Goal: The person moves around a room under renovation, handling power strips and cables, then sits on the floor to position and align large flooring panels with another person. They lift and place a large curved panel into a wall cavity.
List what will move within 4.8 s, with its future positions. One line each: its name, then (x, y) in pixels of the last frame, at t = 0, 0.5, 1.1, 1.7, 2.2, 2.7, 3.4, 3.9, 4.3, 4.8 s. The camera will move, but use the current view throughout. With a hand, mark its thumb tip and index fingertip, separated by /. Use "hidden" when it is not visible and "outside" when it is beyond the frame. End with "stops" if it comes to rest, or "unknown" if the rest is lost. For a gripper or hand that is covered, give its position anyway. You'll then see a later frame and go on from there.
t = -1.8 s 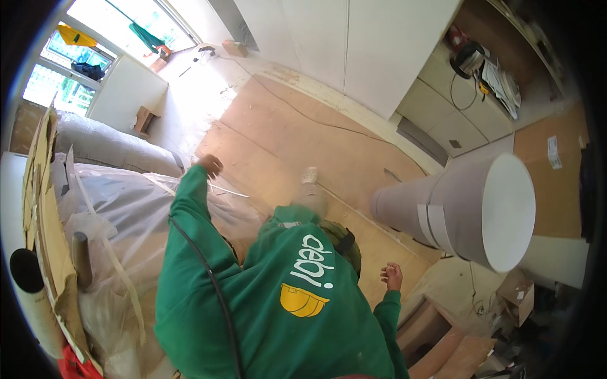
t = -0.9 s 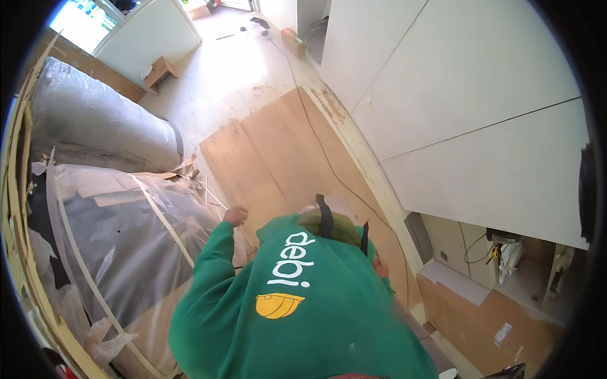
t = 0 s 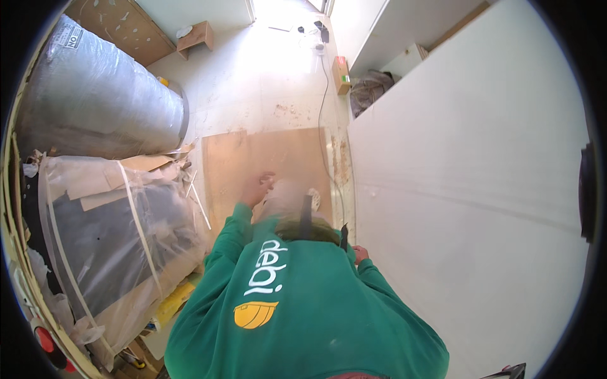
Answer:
small cardboard box with red label: (341, 75) (341, 75) (341, 75) (343, 67) (336, 75) (366, 74) (455, 67) (459, 78) (460, 77) hidden
left hand: (271, 180)/(272, 174) (247, 158)/(248, 157) (258, 106)/(260, 106) (320, 80)/(321, 77) (318, 80)/(319, 77) (317, 81)/(317, 79) (312, 90)/(313, 92) (268, 36)/(269, 36) (238, 13)/(239, 14) (230, 12)/(231, 10)
right hand: (349, 248)/(348, 246) (374, 140)/(373, 141) (330, 92)/(338, 91) (334, 68)/(349, 65) (336, 73)/(345, 73) (364, 63)/(375, 70) (464, 60)/(473, 54) (450, 65)/(466, 59) (372, 86)/(373, 89) (313, 18)/(313, 21)

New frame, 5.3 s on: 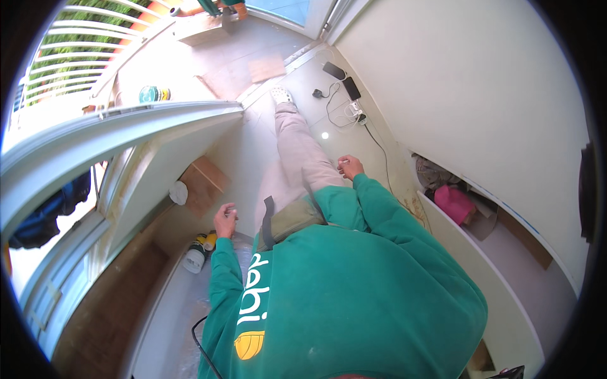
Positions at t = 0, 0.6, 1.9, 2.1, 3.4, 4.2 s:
black battery charger with cord and plug: (318, 94) (318, 94) (312, 98) (316, 96) (298, 88) (275, 58)
left hand: (235, 212)/(234, 206) (283, 198)/(281, 195) (352, 116)/(359, 119) (353, 116)/(359, 118) (309, 83)/(313, 88) (289, 53)/(291, 55)
right hand: (340, 163)/(338, 161) (326, 180)/(334, 181) (359, 122)/(363, 123) (371, 127)/(374, 129) (323, 111)/(325, 108) (329, 83)/(334, 75)

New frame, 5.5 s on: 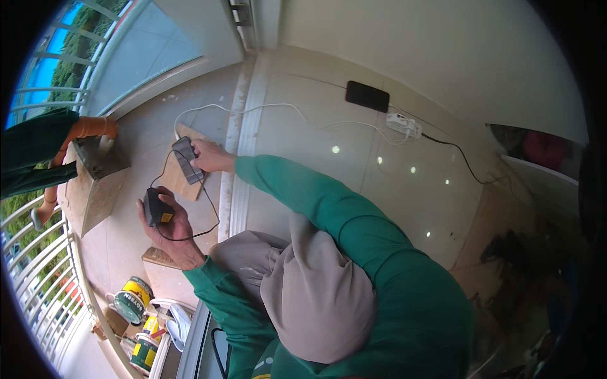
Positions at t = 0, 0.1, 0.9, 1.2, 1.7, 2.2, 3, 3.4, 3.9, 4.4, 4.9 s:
black battery charger with cord and plug: (158, 207) (155, 214) (154, 202) (155, 204) (156, 198) (157, 192) (154, 193) (150, 192) (147, 190) hidden hidden
black smartphone: (188, 159) (184, 171) (184, 171) (184, 171) (184, 171) (184, 171) (184, 171) (184, 171) (184, 171) (184, 171) hidden
black smartphone: (367, 96) (367, 96) (292, 86) (209, 125) (187, 142) (187, 147) (187, 147) (187, 147) (187, 147) (187, 147) hidden
white power strip: (404, 125) (404, 125) (404, 125) (404, 125) (404, 125) (399, 123) (326, 69) (326, 63) (340, 75) stops
left hand: (136, 203)/(146, 194) (135, 205)/(146, 195) (137, 205)/(144, 196) (139, 202)/(145, 197) (139, 195)/(148, 186) (139, 189)/(147, 181) (138, 189)/(146, 179) (137, 184)/(145, 173) (124, 180)/(138, 163) unknown
right hand: (194, 160)/(193, 147) (211, 154)/(206, 138) (321, 97)/(312, 73) (231, 136)/(229, 112) (200, 155)/(201, 131) (416, 139)/(415, 117) (337, 81)/(340, 64) (336, 80)/(352, 62) (363, 183)/(362, 186) (360, 364)/(359, 359) outside

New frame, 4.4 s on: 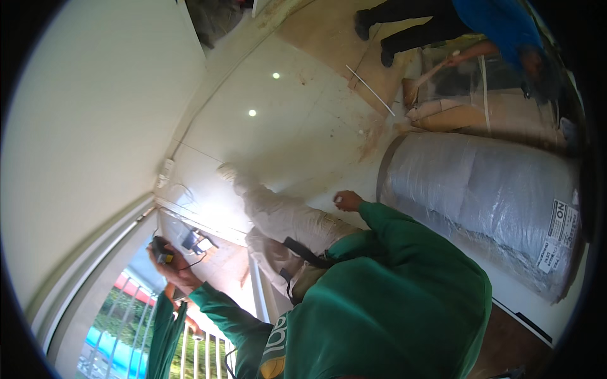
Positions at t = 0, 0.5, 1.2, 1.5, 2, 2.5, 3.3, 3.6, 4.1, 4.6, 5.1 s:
black battery charger with cord and plug: (162, 250) (187, 207) (256, 44) (278, 1) outside outside outside outside outside outside outside
left hand: (150, 249)/(153, 242) (180, 192)/(182, 189) (266, 29)/(261, 34) outside outside outside outside outside outside outside outside
right hand: (335, 204)/(334, 202) (346, 203)/(344, 203) (357, 138)/(353, 137) (345, 153)/(343, 152) (336, 109)/(335, 108) (373, 32)/(371, 31) outside outside outside outside outside

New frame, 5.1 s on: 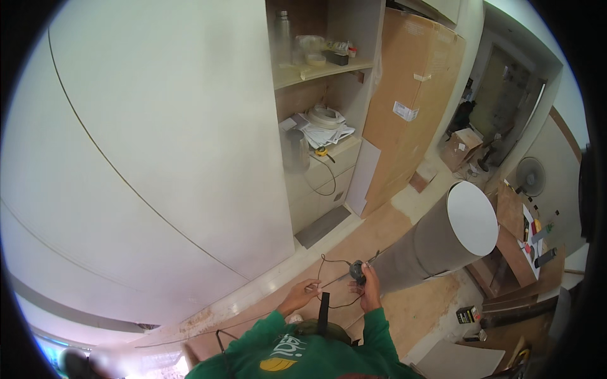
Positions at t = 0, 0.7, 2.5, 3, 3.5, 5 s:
black battery charger with cord and plug: (358, 272) (372, 65) hidden hidden hidden hidden
tall rolled laminate sheet: (436, 239) (436, 239) (436, 239) (436, 239) (431, 236) (491, 179)
left hand: (321, 291)/(320, 282) (248, 328)/(248, 330) (297, 346)/(299, 346) (370, 310)/(366, 301) (460, 272)/(464, 265) (507, 154)/(507, 150)
right hand: (365, 267)/(362, 265) (379, 60)/(382, 58) unknown

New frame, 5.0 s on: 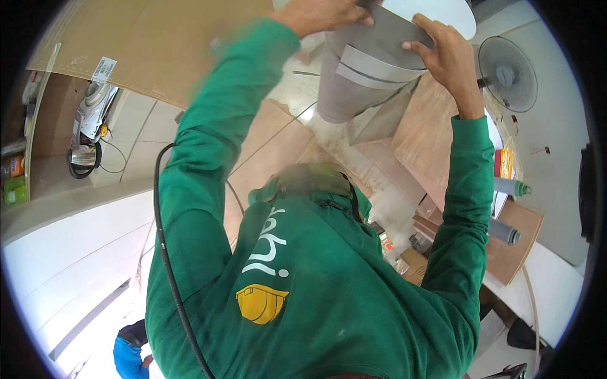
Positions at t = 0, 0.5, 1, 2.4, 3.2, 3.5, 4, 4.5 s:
tall rolled laminate sheet: (375, 59) (405, 50) (385, 28) (408, 84) stops
left hand: (371, 21)/(372, 7) (405, 30)/(408, 21) (379, 25)/(387, 19) (252, 46)/(256, 43) outside outside outside outside
right hand: (409, 43)/(413, 19) (434, 51)/(439, 38) (414, 47)/(416, 43) (298, 37)/(299, 36) (368, 47)/(369, 47) (375, 44)/(376, 44) (384, 32)/(386, 34) (389, 48)/(391, 50)

